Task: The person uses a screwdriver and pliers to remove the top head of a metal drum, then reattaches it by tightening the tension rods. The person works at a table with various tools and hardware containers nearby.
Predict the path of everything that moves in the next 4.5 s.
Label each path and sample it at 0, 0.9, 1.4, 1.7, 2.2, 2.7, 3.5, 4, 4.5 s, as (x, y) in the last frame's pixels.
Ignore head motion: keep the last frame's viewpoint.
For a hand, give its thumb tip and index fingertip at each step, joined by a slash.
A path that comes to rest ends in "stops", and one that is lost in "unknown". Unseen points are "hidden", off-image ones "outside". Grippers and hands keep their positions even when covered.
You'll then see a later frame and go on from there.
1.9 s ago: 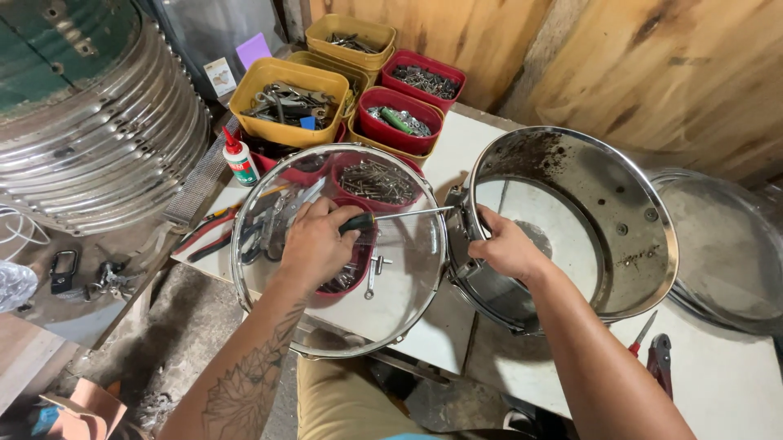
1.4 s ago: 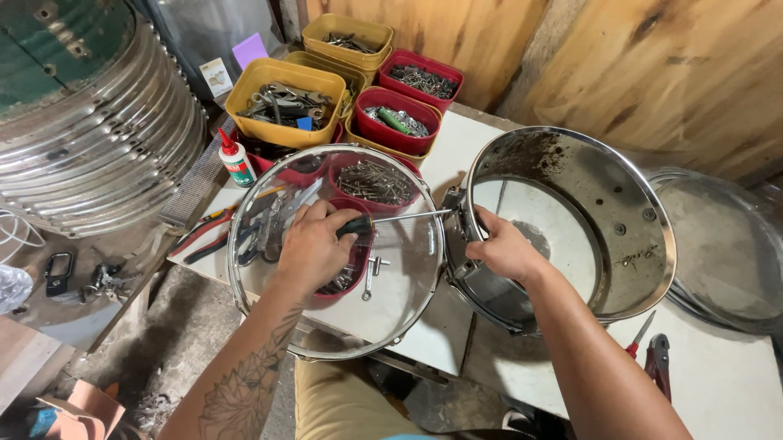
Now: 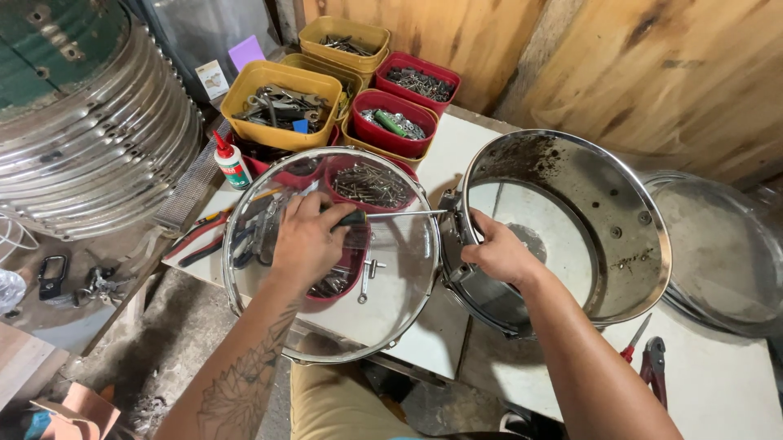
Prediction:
screwdriver with dark green and yellow handle: (360, 218) (362, 203) stops
left hand: (344, 228)/(353, 209) (344, 210)/(346, 193) (344, 215)/(347, 192) (348, 214)/(347, 191) (337, 210)/(336, 188) (334, 198)/(322, 185) (327, 197)/(321, 188) (320, 195)/(320, 191) (315, 187)/(307, 174)
right hand: (466, 254)/(457, 211) (464, 259)/(454, 215) (467, 262)/(456, 218) (466, 259)/(454, 215) (460, 258)/(454, 218) (462, 261)/(452, 219) (461, 247)/(456, 211) (469, 212)/(468, 209) (466, 209)/(460, 211)

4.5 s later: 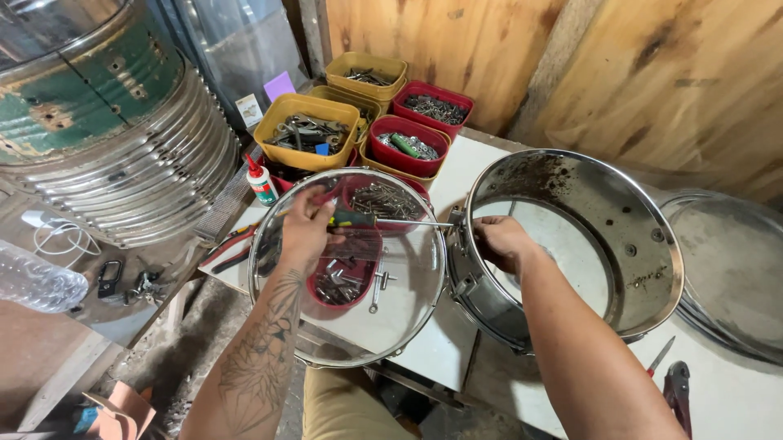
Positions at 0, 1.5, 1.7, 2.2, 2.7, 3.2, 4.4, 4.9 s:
left hand: (329, 205)/(323, 193) (334, 210)/(334, 208) stops
right hand: (472, 227)/(467, 229) (467, 229)/(464, 224) (472, 223)/(466, 214) (472, 220)/(468, 216) (459, 221)/(459, 221) (470, 218)/(468, 212) (462, 222)/(463, 222) (465, 226)/(463, 223)

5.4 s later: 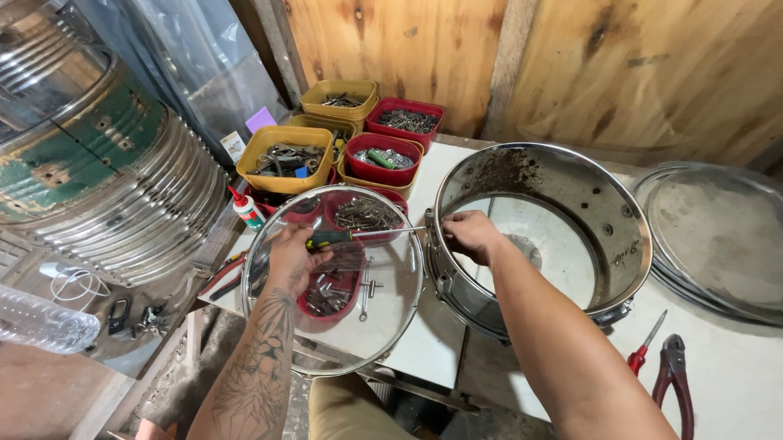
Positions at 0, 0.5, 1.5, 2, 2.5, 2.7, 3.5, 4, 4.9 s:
screwdriver with dark green and yellow handle: (346, 236) (348, 236) (348, 235) (347, 235) (346, 235) (347, 235) (347, 237) (347, 236) (316, 241)
left hand: (309, 229)/(309, 228) (309, 229)/(310, 227) (310, 230)/(308, 226) (309, 230)/(307, 226) (310, 230)/(308, 227) (310, 231)/(309, 227) (310, 230)/(309, 228) (308, 229)/(308, 227) (271, 243)/(272, 238)
right hand: (438, 224)/(438, 224) (439, 221)/(440, 220) (439, 220)/(441, 224) (444, 224)/(442, 226) (444, 222)/(444, 225) (445, 224)/(443, 227) (442, 224)/(441, 226) (439, 223)/(438, 225) (494, 240)/(501, 238)

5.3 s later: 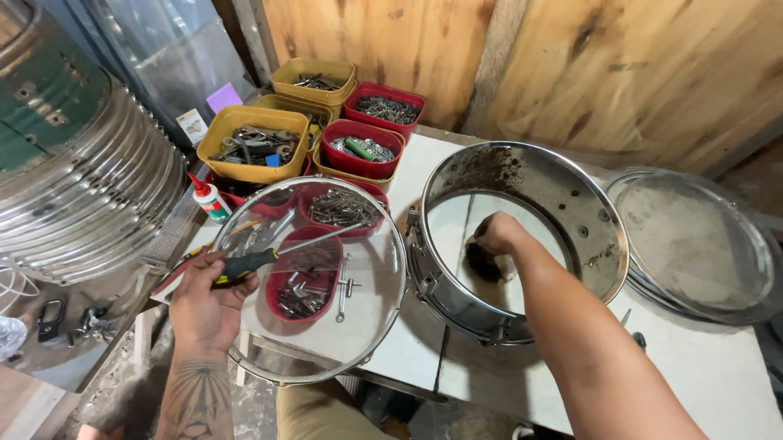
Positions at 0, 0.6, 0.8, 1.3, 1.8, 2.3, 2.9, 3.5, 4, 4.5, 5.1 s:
screwdriver with dark green and yellow handle: (270, 255) (316, 276) (329, 276) stops
left hand: (216, 264)/(220, 258) (267, 281)/(268, 272) (285, 279)/(282, 273) (283, 275)/(281, 268) (283, 274)/(282, 267) (288, 283)/(287, 276) (288, 288)/(289, 282) (287, 288)/(288, 282) (288, 283)/(288, 275) (304, 298)/(294, 278) (295, 275)/(296, 279)
right hand: (474, 241)/(474, 236) (440, 239)/(432, 247) (443, 244)/(434, 244) (441, 237)/(437, 241) (440, 238)/(436, 240) (439, 245)/(434, 247) stops

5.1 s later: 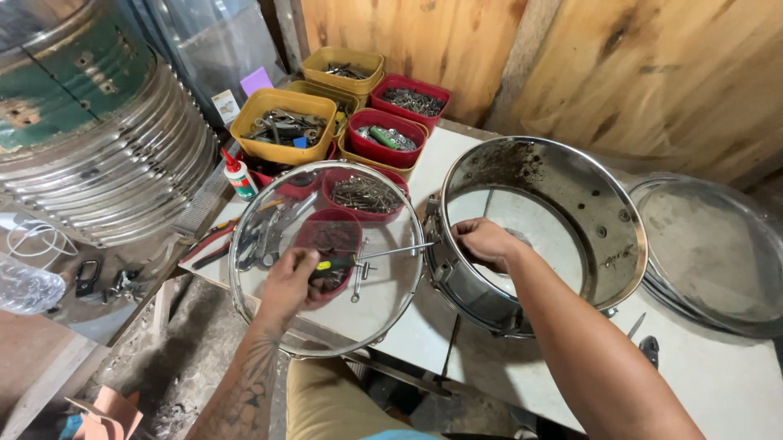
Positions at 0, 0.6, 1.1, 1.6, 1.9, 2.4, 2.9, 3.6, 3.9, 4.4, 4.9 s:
left hand: (318, 253)/(318, 259) (305, 253)/(306, 253) (299, 247)/(314, 260) (302, 251)/(314, 259) (311, 267)/(313, 254) (310, 271)/(311, 257) (307, 261)/(314, 259) (309, 263)/(310, 254) (305, 259)/(314, 262) (310, 264)/(312, 261) (312, 267)/(313, 262)

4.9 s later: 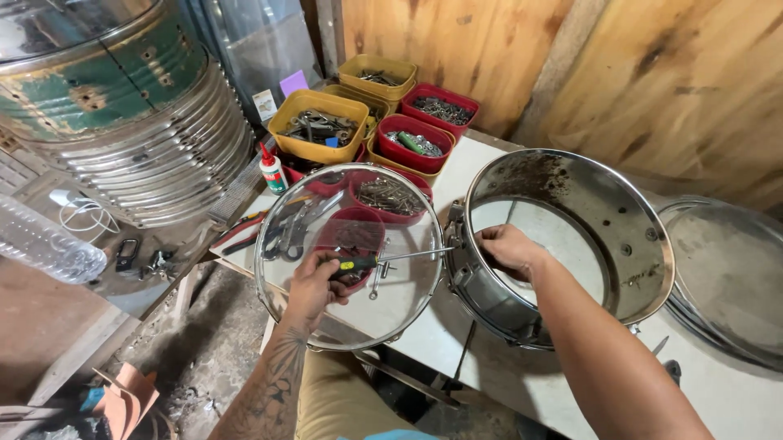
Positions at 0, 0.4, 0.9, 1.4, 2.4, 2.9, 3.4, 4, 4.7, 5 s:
left hand: (336, 262)/(337, 257) (331, 255)/(337, 265) (329, 248)/(339, 267) stops
right hand: (477, 244)/(472, 245) (474, 246)/(470, 248) (470, 248)/(465, 243) (473, 249)/(469, 249) (477, 240)/(472, 243) (479, 238)/(473, 235) (474, 241)/(470, 238) (472, 243)/(468, 241) (511, 267)/(525, 262) (522, 277)/(538, 268)

